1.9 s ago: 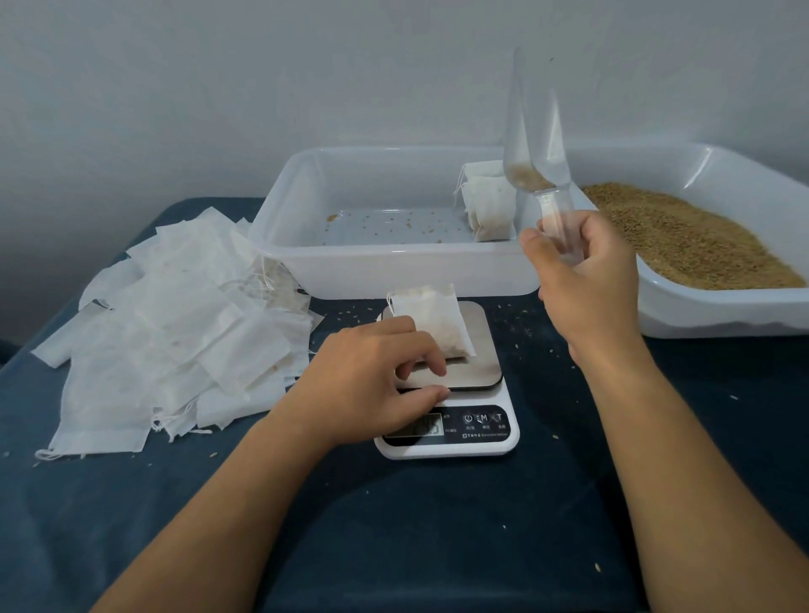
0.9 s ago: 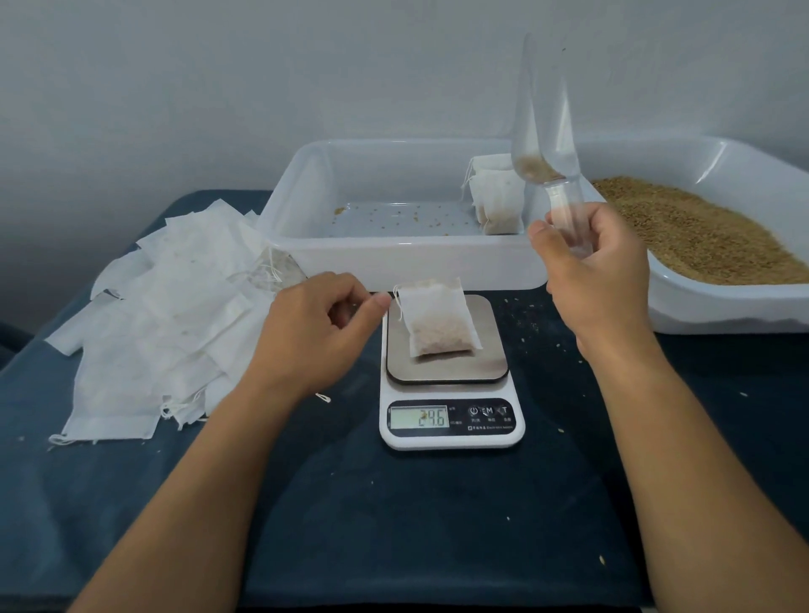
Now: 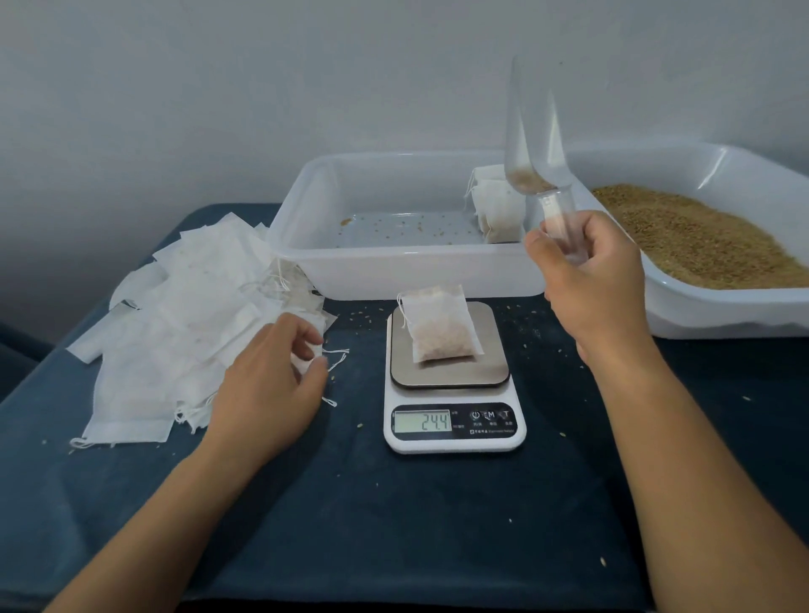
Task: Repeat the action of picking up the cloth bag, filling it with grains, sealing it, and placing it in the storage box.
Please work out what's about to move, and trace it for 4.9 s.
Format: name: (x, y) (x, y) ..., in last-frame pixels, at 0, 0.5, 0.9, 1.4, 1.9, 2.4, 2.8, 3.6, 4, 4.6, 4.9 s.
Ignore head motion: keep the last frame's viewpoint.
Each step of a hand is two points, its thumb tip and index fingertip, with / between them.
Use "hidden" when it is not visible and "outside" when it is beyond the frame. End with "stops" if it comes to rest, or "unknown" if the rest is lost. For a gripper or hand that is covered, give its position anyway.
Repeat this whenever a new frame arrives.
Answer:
clear plastic scoop: (540, 164) (497, 198) (437, 213) (431, 166) (406, 173) (443, 225) (438, 229) (453, 241) stops
white cloth drawstring bag: (440, 325) (440, 326) (429, 309) (434, 284) (384, 286) (364, 274) (376, 284) (374, 293) stops
left hand: (319, 360)/(316, 350) (421, 294)/(412, 275) (425, 291)/(408, 272) (455, 325)/(439, 271) (401, 295)/(394, 302) (389, 298)/(385, 298) (386, 299)/(378, 297) (376, 303)/(364, 306) (378, 306)/(369, 301) stops
right hand: (534, 230)/(546, 242) (505, 253)/(518, 252) (460, 290)/(471, 274) (450, 256)/(469, 247) (437, 251)/(449, 238) (503, 252)/(495, 220) (491, 243)/(495, 222) (518, 241)/(516, 224) (508, 244)/(517, 222) (507, 250)/(503, 217) (514, 248)/(527, 223)

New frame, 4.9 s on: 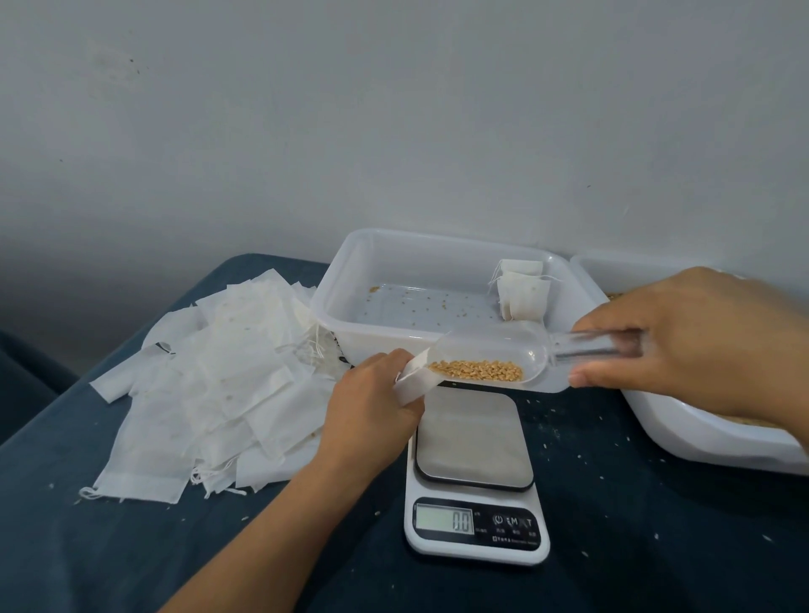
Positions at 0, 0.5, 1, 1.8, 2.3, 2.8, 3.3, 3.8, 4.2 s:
clear plastic scoop: (503, 355) (494, 375) (471, 315) (498, 313) (512, 308) (566, 297) (612, 275) (667, 359) (660, 346)
white cloth drawstring bag: (415, 380) (409, 379) (446, 387) (477, 421) (466, 415) (464, 415) (467, 417) (518, 383) (555, 292)
left hand: (413, 389)/(409, 390) (422, 385)/(408, 391) (469, 400)/(467, 383) (468, 413)/(471, 395) (438, 390)/(439, 387) (384, 349)/(386, 356) (451, 378)/(444, 368) (507, 347)/(524, 344) (550, 254)/(565, 258)
right hand: (566, 373)/(578, 349) (557, 416)/(541, 381) (487, 390)/(503, 385) (496, 382)/(518, 390) (508, 372)/(522, 378) (555, 350)/(571, 346) (614, 330)/(625, 321) (683, 362)/(682, 350) (686, 355)/(699, 341)

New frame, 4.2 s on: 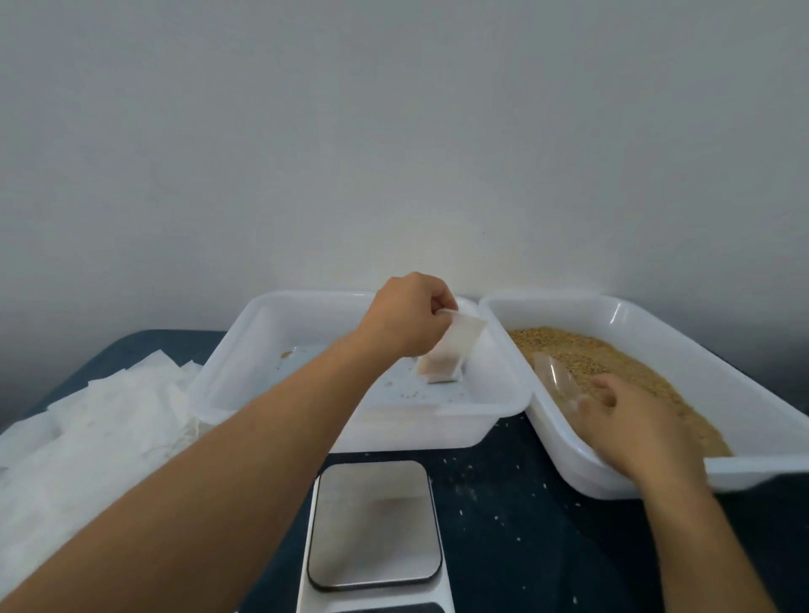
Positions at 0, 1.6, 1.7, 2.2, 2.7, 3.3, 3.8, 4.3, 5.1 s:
clear plastic scoop: (560, 384) (544, 401) stops
white cloth drawstring bag: hidden (133, 545) (133, 545) (142, 551) (151, 556) (323, 417) (336, 484) (323, 476) (321, 523)
left hand: (439, 309)/(454, 311) (283, 483)/(296, 464) unknown
right hand: (579, 393)/(591, 375) (195, 510)/(205, 490) (157, 515)/(151, 494) (105, 497)/(119, 501) (112, 502)/(128, 501) (361, 425)/(359, 444) (339, 476)/(341, 496) (363, 477)/(370, 467) (334, 517)/(322, 492)

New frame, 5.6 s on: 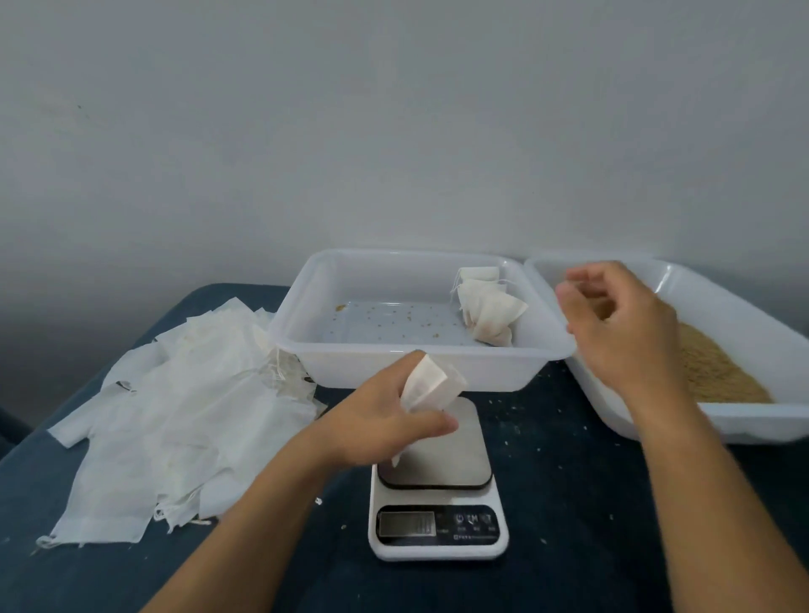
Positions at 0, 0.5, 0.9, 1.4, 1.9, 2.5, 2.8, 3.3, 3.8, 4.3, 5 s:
clear plastic scoop: (604, 341) (610, 339) (642, 350) (620, 331) (620, 259) (441, 349) (435, 359) (427, 362) (433, 360) (434, 362) (438, 372)
white cloth drawstring bag: (427, 394) (468, 394) (467, 398) (449, 386) (408, 381) (355, 377) (371, 390) (375, 394) (376, 393) (376, 395) (366, 387)
left hand: (457, 418)/(448, 391) (508, 420)/(491, 371) (499, 423)/(486, 396) (485, 404)/(473, 377) (440, 396)/(427, 366) (388, 390)/(373, 364) (397, 404)/(380, 375) (402, 407)/(389, 384) (405, 403)/(389, 385) (404, 405)/(391, 385) (395, 397)/(385, 380)
right hand: (562, 286)/(564, 278) (618, 357)/(644, 378) (654, 342)/(695, 341) (640, 328)/(674, 341) (635, 285)/(649, 326) (504, 360)/(500, 345) (488, 367)/(496, 345) (483, 362)/(508, 339) (489, 359)/(507, 336) (492, 360)/(509, 336) (503, 391)/(516, 379)

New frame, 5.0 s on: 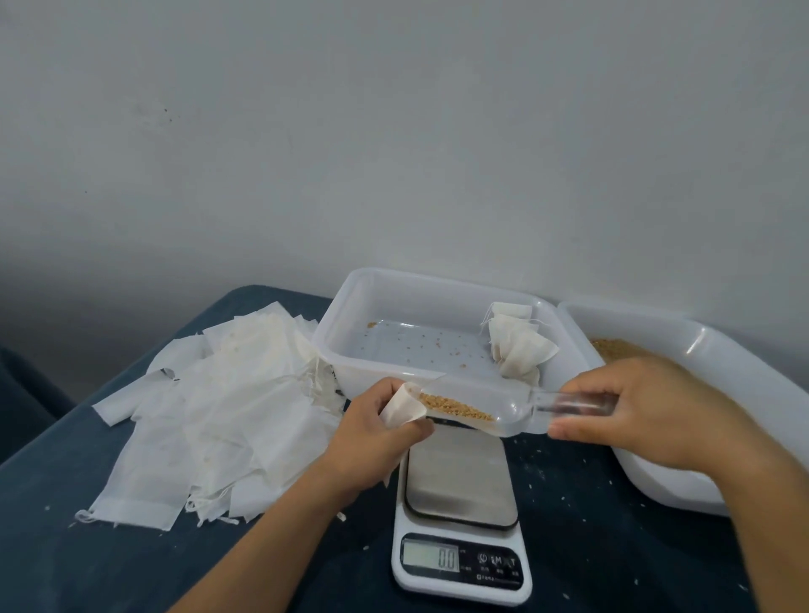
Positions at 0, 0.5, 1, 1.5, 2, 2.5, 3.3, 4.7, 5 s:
clear plastic scoop: (483, 404) (456, 341) (448, 351) (501, 310) (490, 318) (559, 310) (578, 310) (634, 328) (661, 407)
white cloth drawstring bag: (403, 408) (412, 414) (437, 452) (468, 409) (454, 414) (499, 397) (505, 400) (457, 395) (459, 396)
left hand: (432, 423)/(422, 404) (448, 433)/(444, 420) (488, 480)/(491, 453) (475, 414)/(479, 403) (439, 392)/(457, 407) (494, 478)/(463, 466) outside/(516, 604) (441, 384)/(449, 404) (439, 383)/(449, 405)
right hand: (547, 433)/(558, 422) (474, 420)/(497, 411) (460, 423)/(470, 408) (491, 389)/(513, 396) (477, 396)/(500, 397) (526, 378)/(541, 389) (540, 379)/(549, 393) (619, 374)/(637, 373) (675, 413)/(694, 433)

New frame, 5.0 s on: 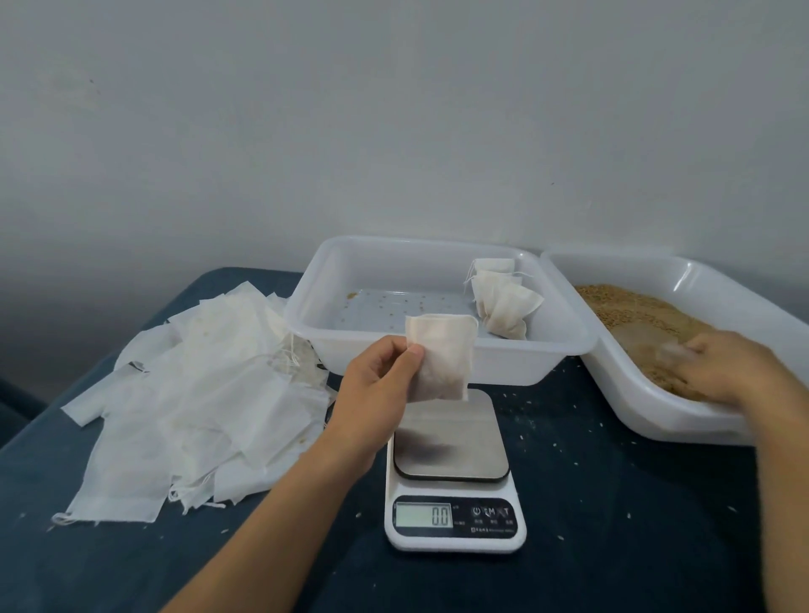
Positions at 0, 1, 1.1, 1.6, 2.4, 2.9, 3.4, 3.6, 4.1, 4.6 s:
white cloth drawstring bag: (440, 358) (445, 403) (442, 412) (441, 414) (441, 414) (440, 418) (445, 410) (449, 372) (535, 290) (600, 272)
left hand: (416, 347)/(427, 367) (430, 392)/(429, 391) (422, 400)/(421, 399) (392, 377)/(392, 370) (379, 390)/(380, 384) (391, 367)/(393, 367) (428, 377)/(414, 348) (470, 414)/(450, 361) (533, 301)/(531, 294) (603, 286)/(596, 274)
right hand: (661, 351)/(680, 368) (452, 393)/(450, 363) (449, 402)/(448, 355) (485, 368)/(482, 370) (494, 373)/(490, 387) (449, 381)/(456, 386) (449, 368)/(457, 376) (459, 346)/(465, 352) (573, 258)/(553, 267) (635, 251)/(612, 271)

